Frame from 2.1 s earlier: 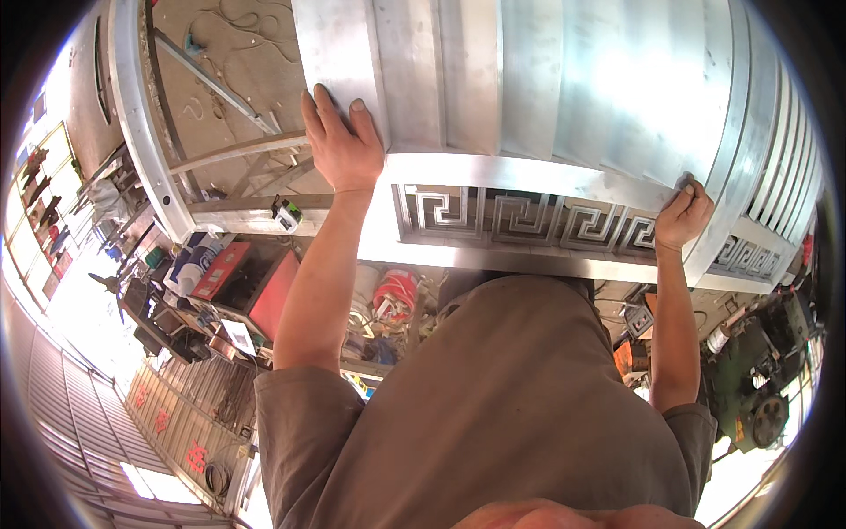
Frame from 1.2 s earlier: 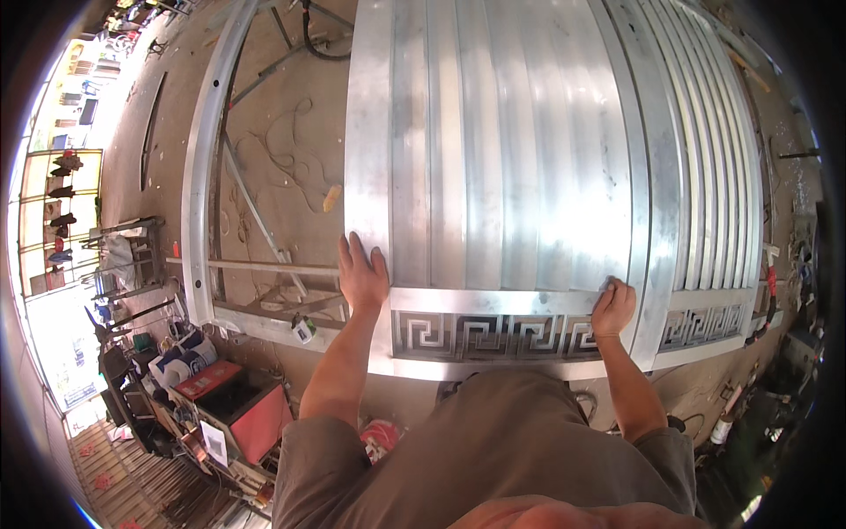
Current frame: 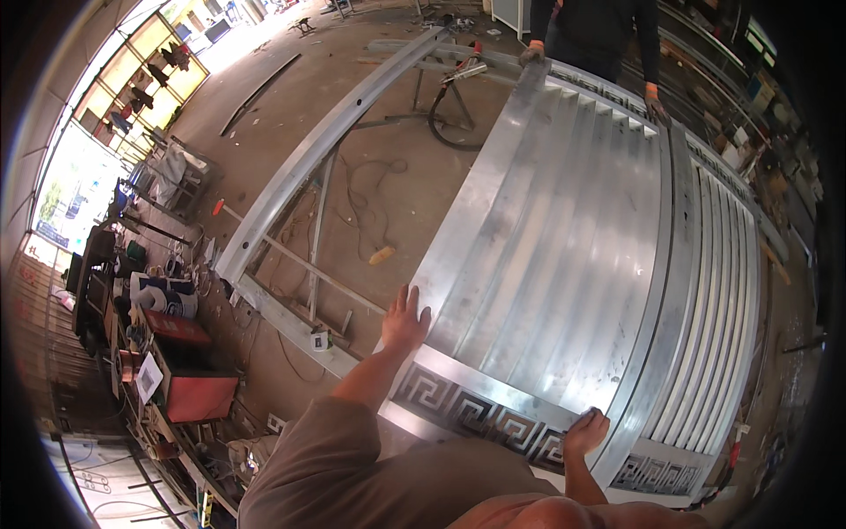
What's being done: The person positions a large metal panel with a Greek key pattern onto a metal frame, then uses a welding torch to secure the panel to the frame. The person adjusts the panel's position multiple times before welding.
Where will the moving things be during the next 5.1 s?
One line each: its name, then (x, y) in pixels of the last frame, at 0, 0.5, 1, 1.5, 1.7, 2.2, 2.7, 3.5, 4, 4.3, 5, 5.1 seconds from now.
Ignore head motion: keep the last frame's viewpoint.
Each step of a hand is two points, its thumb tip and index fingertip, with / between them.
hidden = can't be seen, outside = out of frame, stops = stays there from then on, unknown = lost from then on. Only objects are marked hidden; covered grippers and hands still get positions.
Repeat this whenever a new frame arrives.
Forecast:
left hand: (427, 311)/(412, 288) (427, 311)/(412, 288) (426, 312)/(410, 289) (424, 310)/(410, 287) (424, 311)/(410, 287) (424, 311)/(410, 287) (423, 311)/(409, 287) (415, 303)/(403, 282) (536, 479)/(537, 461) (604, 504)/(593, 493) (612, 473)/(602, 472) (605, 473)/(600, 473)
right hand: (592, 414)/(594, 410) (592, 413)/(595, 409) (590, 413)/(593, 409) (588, 417)/(592, 410) (588, 417)/(592, 410) (588, 417)/(592, 410) (587, 417)/(592, 409) (548, 501)/(553, 497) (608, 510)/(618, 508) (653, 494)/(665, 490) (683, 479)/(687, 474) (683, 477)/(690, 471)

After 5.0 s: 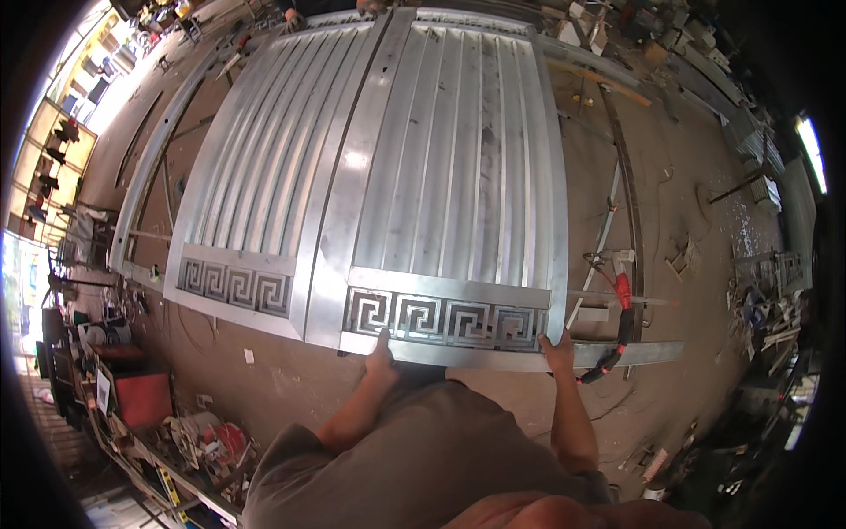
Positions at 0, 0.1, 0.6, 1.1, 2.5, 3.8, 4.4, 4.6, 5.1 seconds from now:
left hand: (389, 331)/(392, 336) (383, 333)/(392, 338) (378, 334)/(367, 335) (379, 330)/(362, 338) (382, 331)/(366, 344) stops
right hand: (541, 337)/(553, 332) (541, 335)/(555, 327) (533, 331)/(552, 314) stops

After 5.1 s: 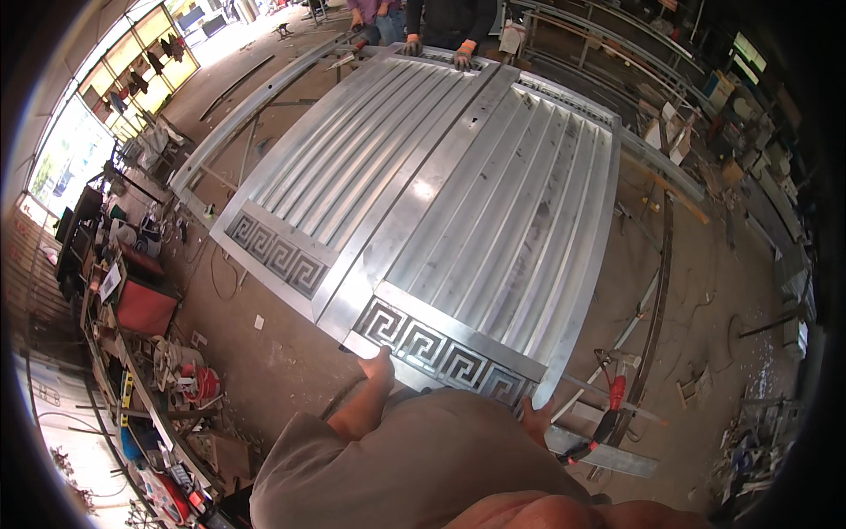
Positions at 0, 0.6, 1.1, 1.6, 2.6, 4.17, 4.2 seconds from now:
large metal gate panel with Greek key pattern: (502, 222) (502, 222) (502, 222) (502, 222) (502, 222) (486, 249) (482, 244)
left hand: (387, 347)/(366, 353) (386, 348)/(365, 354) (386, 348)/(369, 345) (384, 348)/(369, 344) (348, 333)/(342, 329) (432, 403)/(351, 357) (435, 400)/(358, 358)
right hand: (526, 399)/(548, 391) (524, 398)/(546, 391) (524, 399)/(545, 392) (527, 402)/(547, 393) (549, 398)/(560, 386) (476, 344)/(471, 316) (490, 346)/(483, 313)

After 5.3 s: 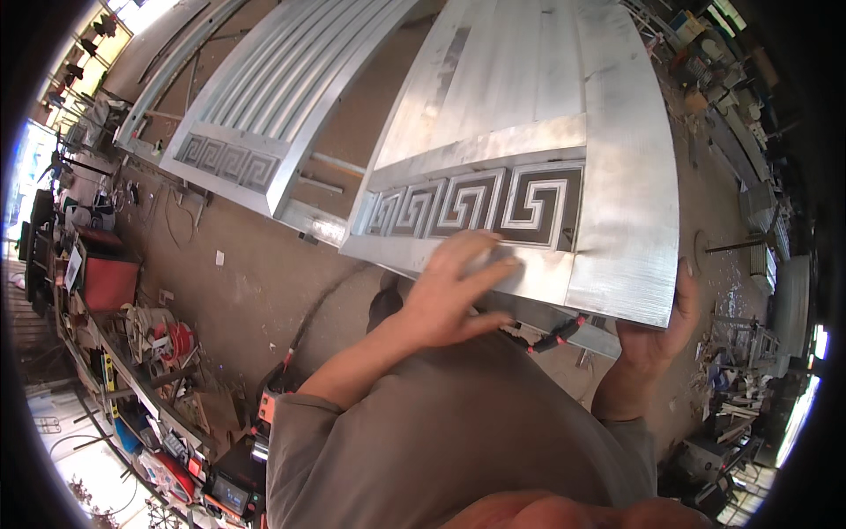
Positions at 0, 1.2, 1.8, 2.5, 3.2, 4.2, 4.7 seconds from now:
large metal gate panel with Greek key pattern: (516, 86) (491, 137) (465, 160) (453, 152) (453, 142) (458, 142) (446, 141)
left hand: (496, 315)/(502, 261) (370, 249)/(384, 249) (343, 247)/(352, 247) (352, 236)/(356, 235) (357, 236)/(353, 252) (353, 234)/(345, 246) (359, 239)/(346, 248)
right hand: (684, 267)/(657, 231) (626, 315)/(615, 293) (561, 295)/(553, 289) (538, 282)/(520, 287) (514, 286)/(519, 295) (511, 298)/(518, 293) (509, 299)/(524, 289)

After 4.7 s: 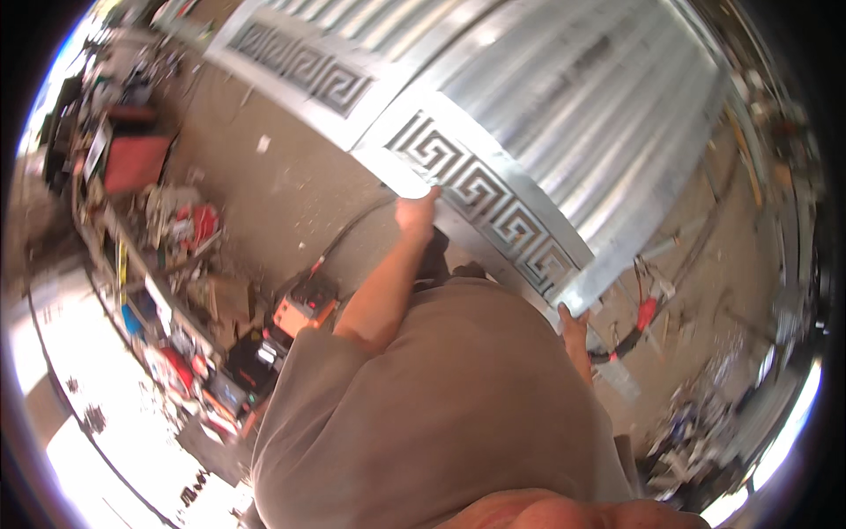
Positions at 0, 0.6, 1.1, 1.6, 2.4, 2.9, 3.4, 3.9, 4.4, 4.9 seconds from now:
large metal gate panel with Greek key pattern: (562, 112) (604, 85) stops
welding torch with red handle: (648, 309) (647, 305) (654, 312) (640, 376) (596, 341) (666, 287) (635, 262) (636, 275) (644, 290) (644, 290)
left hand: (437, 191)/(416, 192) (411, 224)/(393, 215) (490, 296)/(483, 285) (567, 420)/(568, 409) (524, 368)/(533, 362) (644, 308)/(641, 308) (625, 277)/(621, 276) (628, 294)/(629, 278) (616, 376)/(612, 367) (614, 370)/(612, 361)
right hand: (561, 304)/(576, 296) (645, 306)/(653, 313) (647, 305)/(649, 309) (610, 382)/(621, 372) (570, 354)/(604, 353) (538, 421)/(547, 415) (573, 443)/(576, 437) (613, 391)/(612, 388) (605, 332)/(608, 329) (624, 337)/(621, 336)

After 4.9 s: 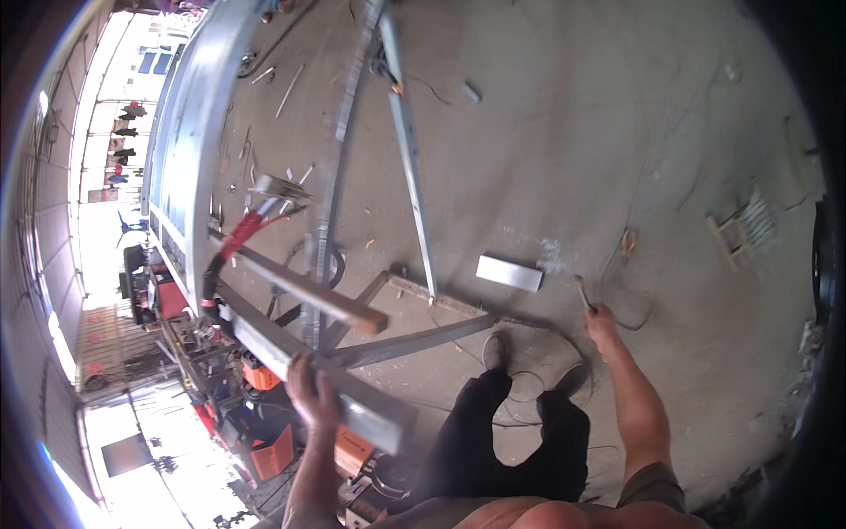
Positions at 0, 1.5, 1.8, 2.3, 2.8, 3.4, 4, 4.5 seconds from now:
welding torch with red handle: (251, 222) (251, 222) (251, 222) (251, 222) (251, 222) (251, 222) (276, 203) (223, 205)
small wire brush: (584, 295) outside outside outside outside hidden hidden hidden
left hand: (324, 375)/(310, 356) (512, 324)/(513, 325) (468, 299)/(477, 303) (536, 229)/(543, 240) (661, 208)/(662, 217) (701, 323)/(702, 317) (610, 475)/(616, 468) (500, 518)/(508, 513)
right hand: (586, 311)/(586, 311) outside outside outside outside (278, 196)/(294, 200) (250, 200)/(261, 224) (213, 256)/(224, 244)

